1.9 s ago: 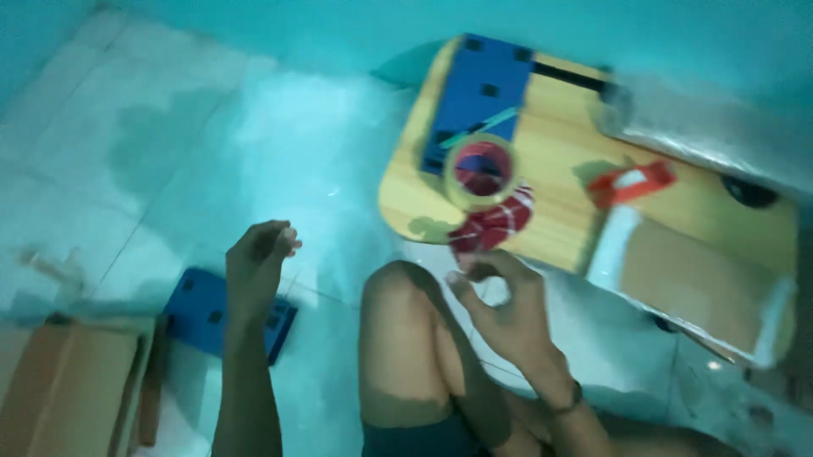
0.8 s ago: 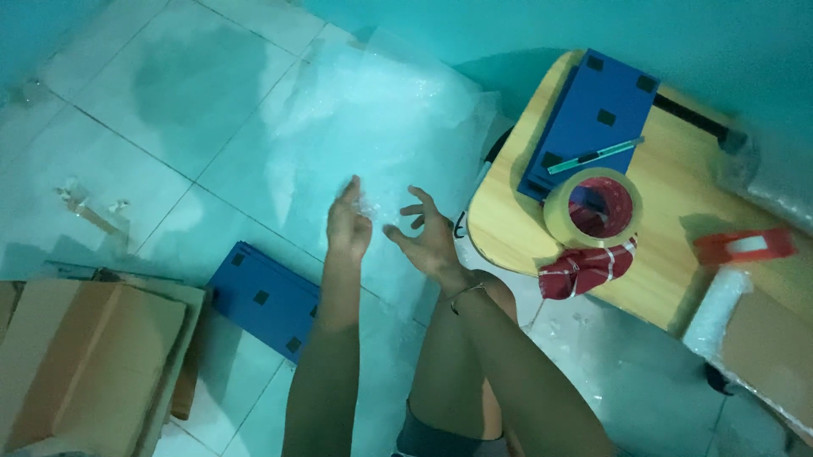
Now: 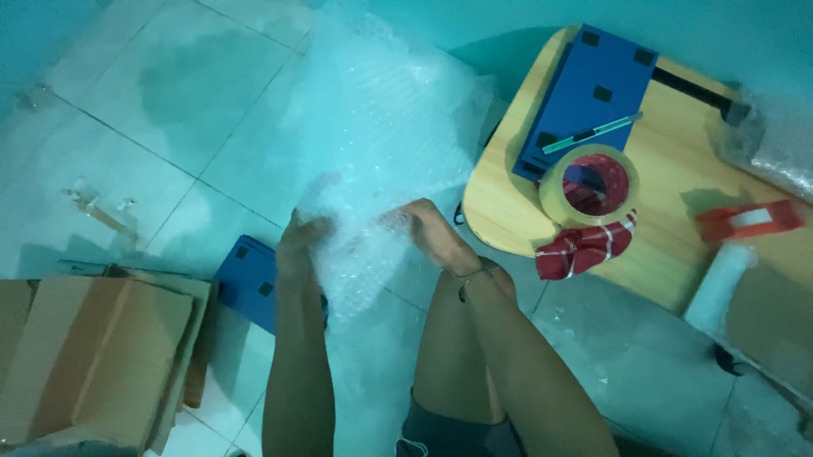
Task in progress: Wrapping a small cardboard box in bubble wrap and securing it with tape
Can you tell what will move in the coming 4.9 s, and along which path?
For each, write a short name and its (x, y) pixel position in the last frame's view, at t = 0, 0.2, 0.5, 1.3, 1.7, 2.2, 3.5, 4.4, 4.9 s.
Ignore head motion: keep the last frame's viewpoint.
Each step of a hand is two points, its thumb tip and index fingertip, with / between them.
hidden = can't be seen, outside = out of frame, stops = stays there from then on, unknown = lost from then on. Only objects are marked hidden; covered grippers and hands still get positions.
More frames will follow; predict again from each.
clear bubble wrap sheet: (381, 159) (371, 165) (322, 166) (347, 211) (384, 238) outside outside outside outside
red tape dispenser: (750, 221) (750, 221) (750, 221) (750, 221) (750, 221) (750, 221) (750, 221) (756, 195) (738, 147)
left hand: (326, 221)/(314, 208) (315, 217)/(287, 201) (274, 200)/(301, 163) (263, 213)/(281, 210) (217, 218)/(191, 182) (366, 129)/(368, 92) (779, 154)/(740, 131) (718, 216)/(769, 150) (729, 200)/(748, 149)
right hand: (427, 244)/(404, 210) (396, 204)/(397, 218) (400, 198)/(399, 197) (420, 189)/(414, 184) (461, 164)/(460, 142) unknown

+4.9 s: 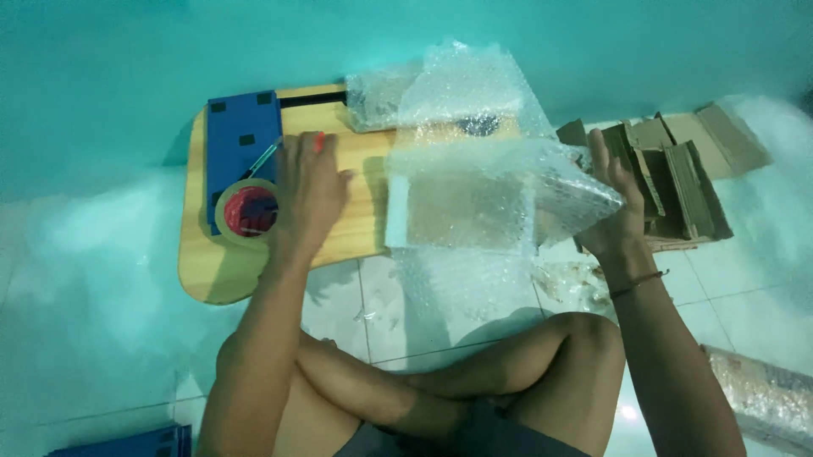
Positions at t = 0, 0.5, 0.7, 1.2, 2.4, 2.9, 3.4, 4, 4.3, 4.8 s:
clear bubble wrap sheet: (476, 184) (473, 220) (470, 221) (474, 159) (444, 135) (455, 144) stops
small cardboard box with white padded ends: (460, 211) (460, 211) (460, 211) (460, 211) (460, 211) (462, 231) (464, 242) (493, 253) (494, 251) (616, 284)
red tape dispenser: (318, 143) (315, 161) stops
left hand: (351, 173)/(334, 138) (437, 110)/(429, 101) (431, 91)/(407, 76) (423, 8)/outside (461, 180)/(465, 166) (468, 205)/(474, 181) (469, 228)/(472, 177) (465, 177)/(461, 138) (449, 179)/(450, 169) (460, 185)/(453, 149)
right hand: (627, 154)/(601, 129) (569, 241)/(569, 203) (530, 284)/(562, 214) (537, 284)/(566, 208) (546, 225)/(560, 189) (494, 293)/(521, 203) (515, 313)/(529, 210) (548, 337)/(563, 233) (548, 335)/(556, 232) (663, 376)/(699, 270)

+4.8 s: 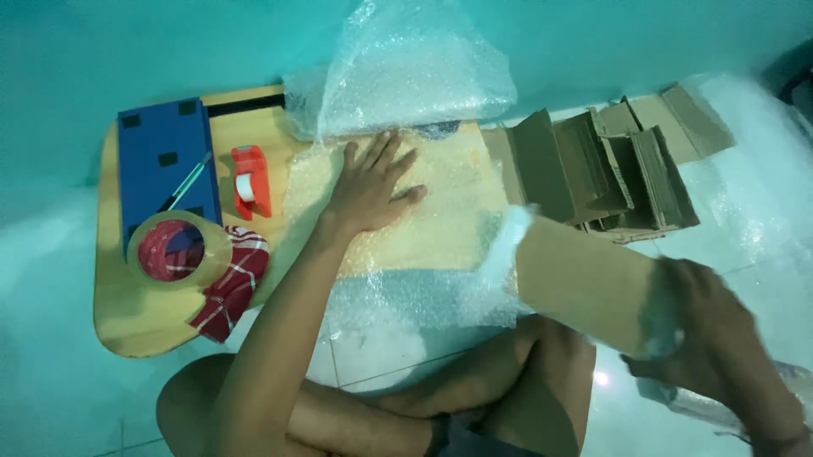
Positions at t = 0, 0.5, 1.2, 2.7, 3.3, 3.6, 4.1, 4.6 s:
small cardboard box with white padded ends: (587, 284) (647, 264) (415, 266) (393, 237) stops
left hand: (420, 191)/(411, 151) (423, 182)/(416, 148) (408, 188)/(421, 154) (393, 210)/(393, 183) (384, 305)/(365, 228) (385, 284)/(376, 207) (386, 289)/(391, 208) (384, 294)/(388, 209)
right hand: (637, 371)/(667, 262) (677, 353)/(674, 218) (491, 318)/(475, 208) (456, 327)/(452, 298) (464, 318)/(480, 289) (485, 189)/(465, 171) (445, 185)/(441, 159) (470, 234)/(473, 208)

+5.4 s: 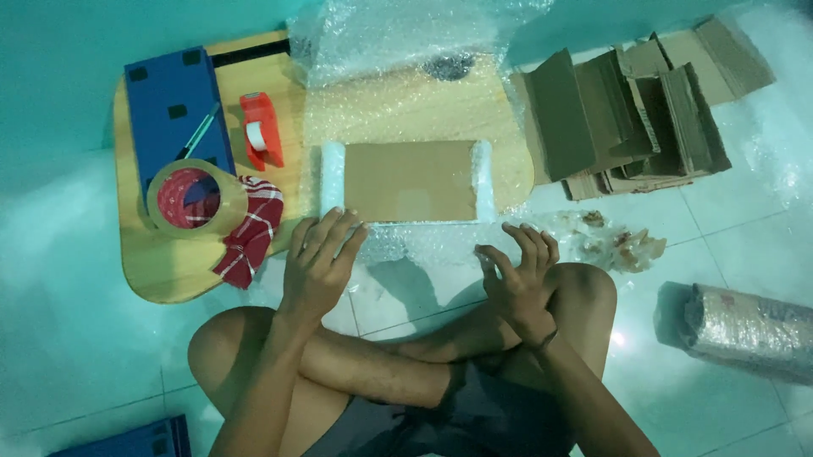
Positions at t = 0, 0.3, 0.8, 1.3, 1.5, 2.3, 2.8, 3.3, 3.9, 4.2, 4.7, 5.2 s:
clear bubble wrap sheet: (413, 102) (414, 97) (421, 95) (413, 98) (415, 102) (414, 94) (422, 94) (430, 93) (417, 102) (407, 115) (413, 101) (405, 86)
left hand: (359, 234)/(366, 227) (358, 233)/(363, 232) (358, 212)/(366, 211) (356, 213)/(364, 203) (358, 216)/(365, 203) (486, 180)/(487, 171) (488, 190)/(492, 189) (485, 186)/(497, 206) (377, 292)/(384, 277) (350, 286)/(349, 275) (357, 270)/(357, 268) (390, 284)/(388, 273)
right hand: (479, 248)/(482, 246) (485, 246)/(486, 245) (486, 195)/(488, 186) (490, 175)/(490, 178) (490, 176)/(487, 176) (504, 190)/(484, 175) (498, 197)/(500, 144) (499, 196)/(493, 159) (499, 187)/(499, 149) (499, 187)/(500, 147) (498, 188)/(497, 148) (514, 172)/(511, 150)

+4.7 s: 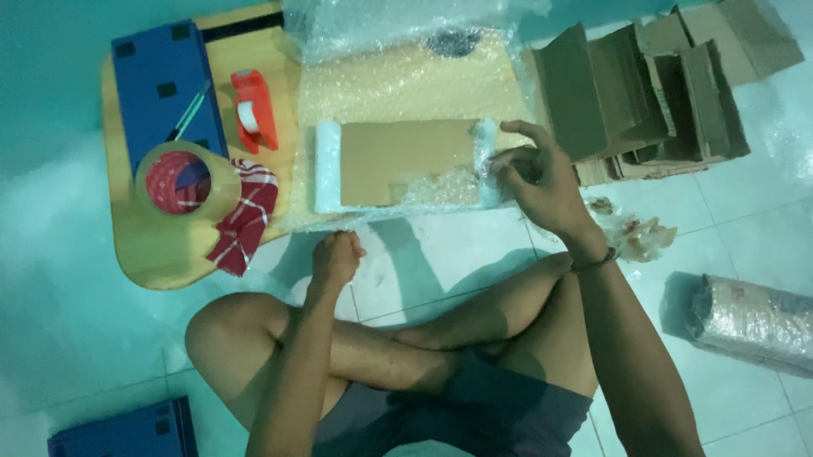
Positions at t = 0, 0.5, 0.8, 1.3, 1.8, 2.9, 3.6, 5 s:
clear bubble wrap sheet: (413, 76) (403, 58) (403, 58) (404, 64) (413, 62) (402, 59) (401, 65) (409, 75)
left hand: (358, 254)/(358, 252) (389, 271)/(388, 259) (359, 227)/(344, 190) (353, 209)/(349, 216) (345, 203)/(347, 203) (345, 208)/(344, 197) (325, 193)/(325, 173) (340, 226)/(340, 215)
right hand: (503, 170)/(504, 127) (521, 153)/(519, 129) (430, 212)/(460, 154) (441, 200)/(447, 178) (449, 195)/(452, 177) (464, 184)/(458, 171) (470, 189)/(457, 163) (452, 203)/(460, 191)

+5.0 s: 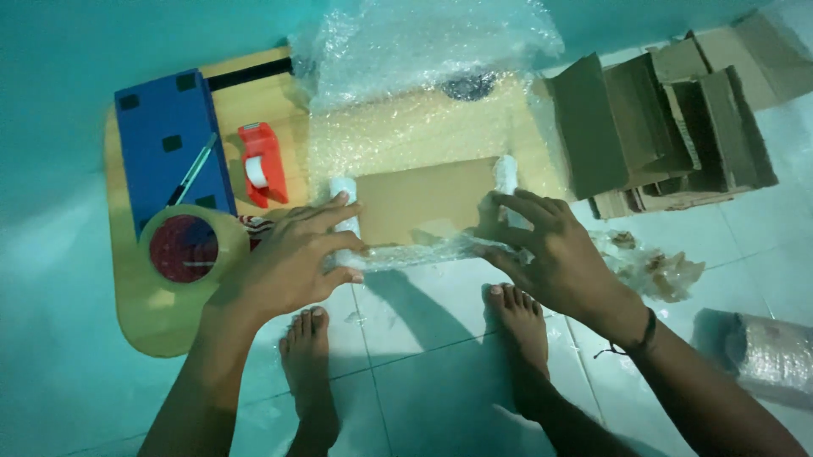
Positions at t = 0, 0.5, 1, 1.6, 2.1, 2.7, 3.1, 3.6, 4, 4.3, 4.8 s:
red tape dispenser: (262, 164) (262, 164) (262, 164) (262, 164) (262, 164) (262, 164) (262, 164) (281, 126) (412, 212) (417, 220) (421, 230)
left hand: (354, 272)/(355, 259) (352, 260)/(350, 258) (354, 258)/(358, 258) (351, 261)/(341, 268) (352, 237)/(352, 229) (347, 236)/(340, 222) (285, 160)/(232, 145) (303, 149)/(270, 104) (423, 234)/(414, 192) (429, 245)/(422, 198) (429, 246)/(434, 209)
right hand: (477, 250)/(484, 234) (493, 276)/(504, 256) (506, 281)/(524, 277) (513, 274)/(529, 272) (504, 210)/(514, 193) (419, 250)/(426, 237) (428, 239)/(438, 196) (430, 233)/(439, 182) (474, 182)/(465, 161) (479, 163)/(457, 154) (446, 235)/(449, 219)

